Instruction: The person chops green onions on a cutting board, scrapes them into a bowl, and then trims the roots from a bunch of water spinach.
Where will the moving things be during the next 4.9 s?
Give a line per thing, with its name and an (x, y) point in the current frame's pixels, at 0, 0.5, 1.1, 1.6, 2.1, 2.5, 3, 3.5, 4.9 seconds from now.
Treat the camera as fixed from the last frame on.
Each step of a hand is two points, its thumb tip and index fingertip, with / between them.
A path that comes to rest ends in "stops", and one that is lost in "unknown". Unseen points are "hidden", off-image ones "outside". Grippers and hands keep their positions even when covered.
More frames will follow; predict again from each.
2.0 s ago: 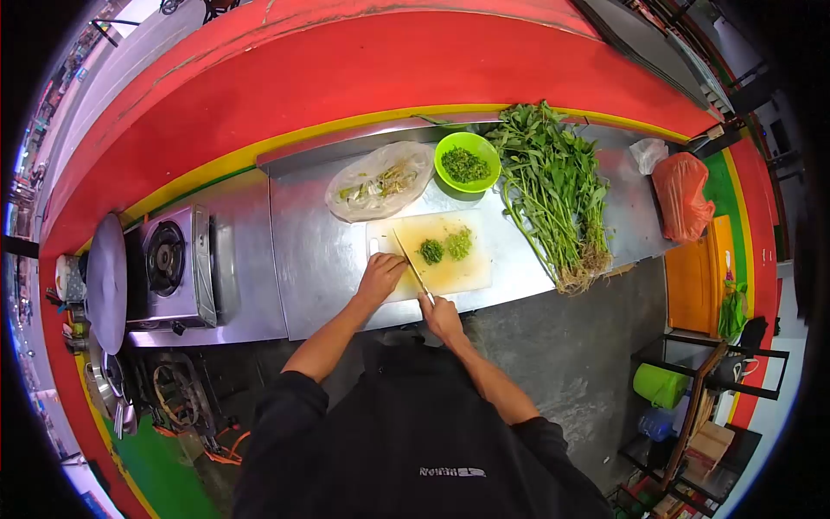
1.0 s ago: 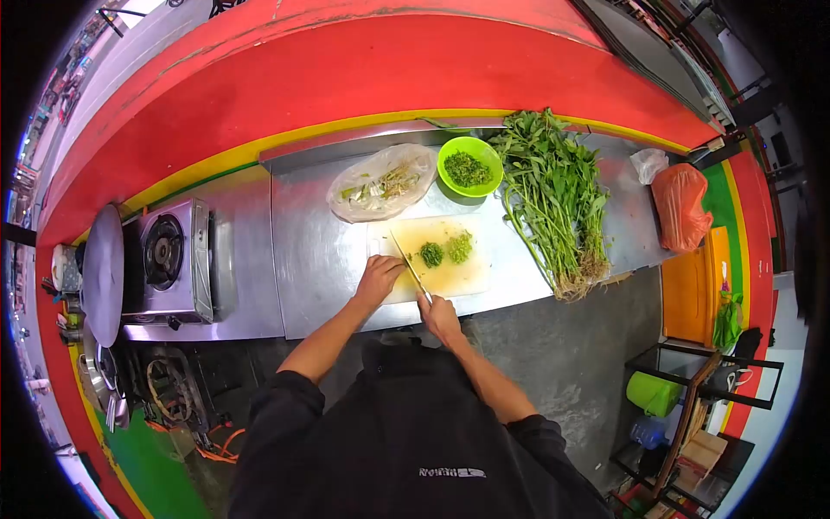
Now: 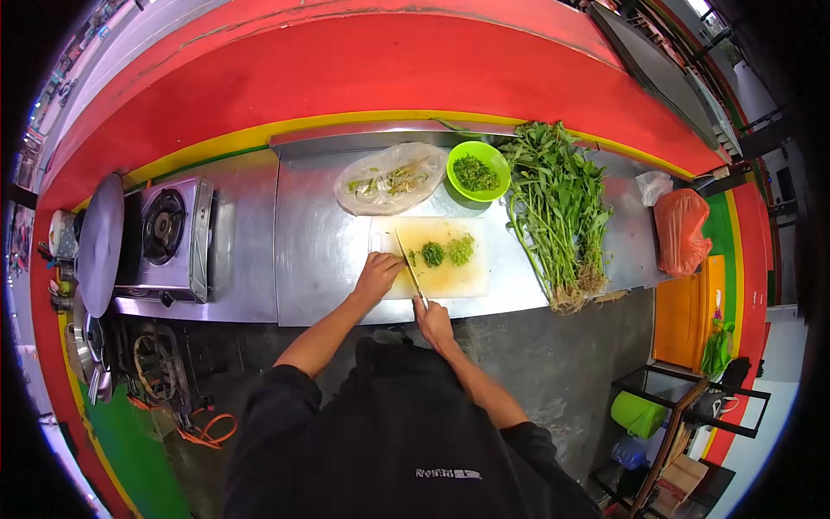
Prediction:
kitchen knife: (411, 270) (410, 265) (410, 270) (434, 260) (424, 274) (423, 277) (420, 267) (421, 274) (414, 263)
right hand: (417, 294)/(424, 308) (416, 289)/(425, 303) (417, 290)/(427, 302) (437, 283)/(444, 295) (430, 296)/(437, 312) (428, 299)/(435, 313) (426, 290)/(435, 302) (428, 296)/(437, 310) (421, 284)/(432, 295)

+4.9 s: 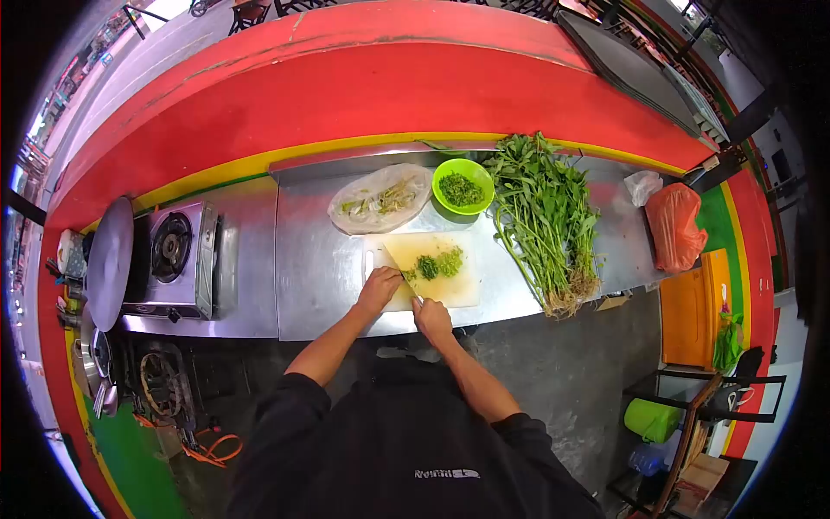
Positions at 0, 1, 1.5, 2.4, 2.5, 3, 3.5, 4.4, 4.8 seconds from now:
kitchen knife: (405, 276) (414, 288) (419, 287) (418, 298) (416, 295) (412, 286) (406, 283) (405, 283) (422, 276)
right hand: (412, 295)/(424, 307) (420, 311)/(429, 325) (425, 309)/(434, 326) (423, 316)/(435, 330) (422, 316)/(434, 330) (420, 306)/(431, 320) (415, 303)/(428, 316) (413, 299)/(425, 312) (428, 299)/(437, 312)

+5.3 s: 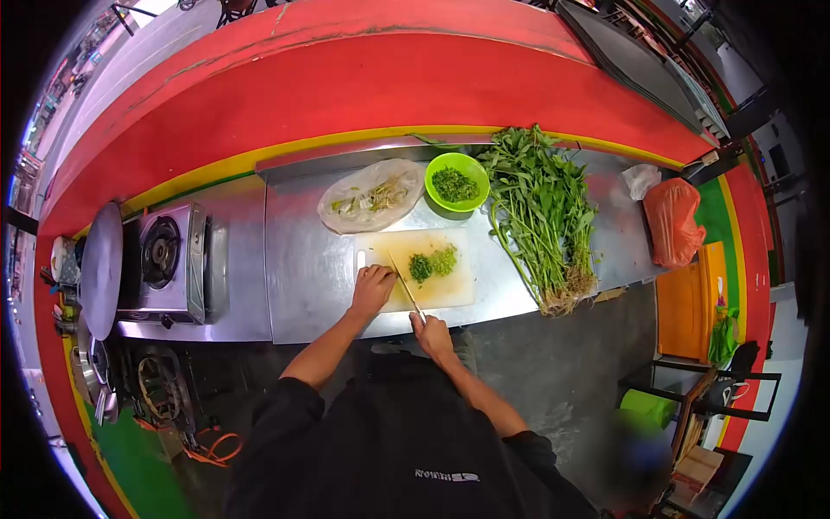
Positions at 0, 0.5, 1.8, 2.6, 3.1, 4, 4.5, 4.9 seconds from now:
kitchen knife: (407, 289) (423, 278) (420, 278) (419, 285) (410, 290) (408, 293) (403, 282) (404, 285)
right hand: (412, 310)/(424, 324) (427, 302)/(435, 318) (424, 302)/(433, 314) (422, 307)/(433, 318) (416, 312)/(427, 324) (414, 315)/(425, 327) (411, 302)/(421, 312) (412, 308)/(422, 322)

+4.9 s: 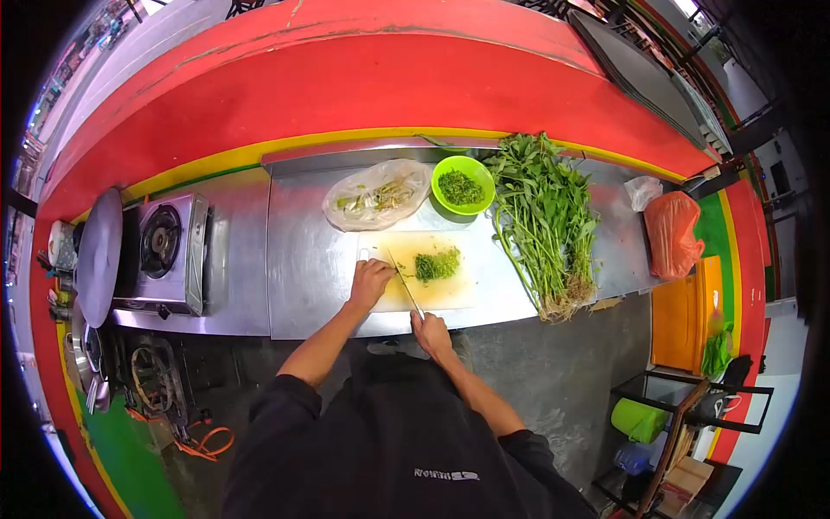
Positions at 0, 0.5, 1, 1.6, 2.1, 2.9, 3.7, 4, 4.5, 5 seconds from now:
kitchen knife: (406, 285) (407, 281) (400, 278) (400, 283) (406, 274) (395, 276) (396, 273) (396, 282) (394, 273) (390, 276)
right hand: (413, 309)/(423, 323) (413, 304)/(422, 312) (408, 298)/(417, 309) (407, 304)/(417, 314) (413, 297)/(422, 308) (403, 296)/(412, 307) (403, 297)/(413, 306) (403, 305)/(413, 316) (401, 294)/(412, 307) (398, 296)/(409, 306)

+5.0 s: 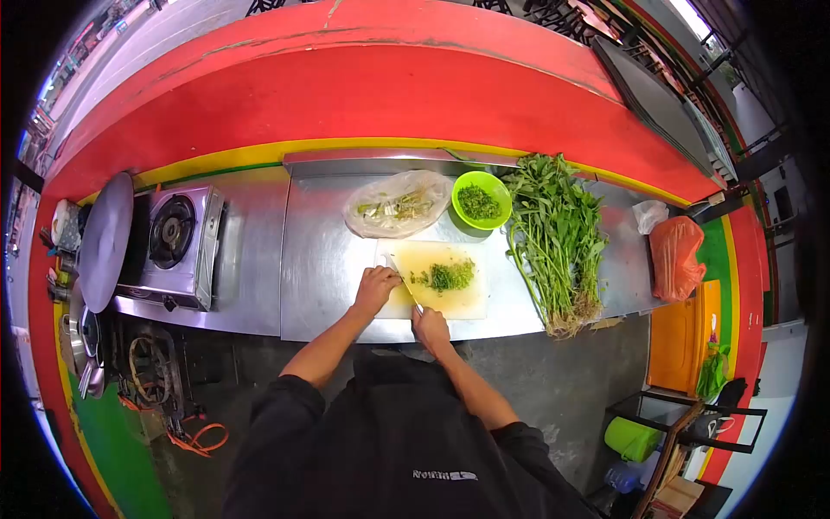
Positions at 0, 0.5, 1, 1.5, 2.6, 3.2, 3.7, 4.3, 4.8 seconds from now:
left hand: (395, 281)/(400, 279) (396, 281)/(398, 279) (395, 283)/(397, 279) (391, 283)/(395, 281) (390, 289)/(395, 283) (388, 298)/(395, 284) (387, 301)/(393, 284) stops
right hand: (413, 305)/(422, 315) (416, 314)/(425, 326) (410, 306)/(420, 318) (410, 315)/(419, 326) (407, 307)/(417, 318) (413, 318)/(422, 329) (413, 318)/(424, 329) (412, 322)/(422, 331) (408, 310)/(418, 319)

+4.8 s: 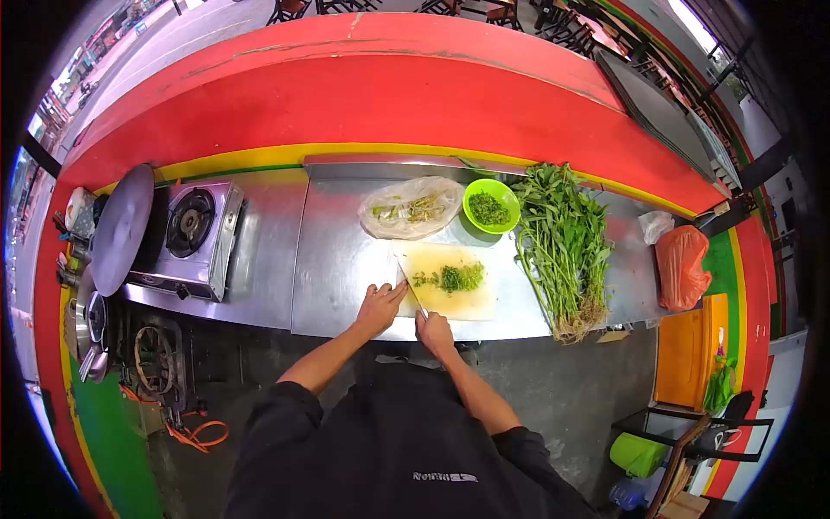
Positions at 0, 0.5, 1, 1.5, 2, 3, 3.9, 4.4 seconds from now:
kitchen knife: (411, 287) (414, 296) (413, 296) (416, 288) (425, 292) (482, 299) (485, 281) (491, 272)
left hand: (395, 303)/(404, 284) (395, 302)/(405, 283) (396, 302)/(403, 285) (397, 302)/(403, 285) (411, 303)/(411, 279) (429, 281)/(414, 254) (455, 281)/(446, 257) (465, 264)/(458, 240)
right hand: (417, 308)/(427, 319) (419, 319)/(428, 331) (418, 320)/(428, 332) (420, 312)/(431, 325) (426, 317)/(433, 331) (486, 324)/(479, 340) (499, 298)/(506, 309) (508, 288)/(515, 295)

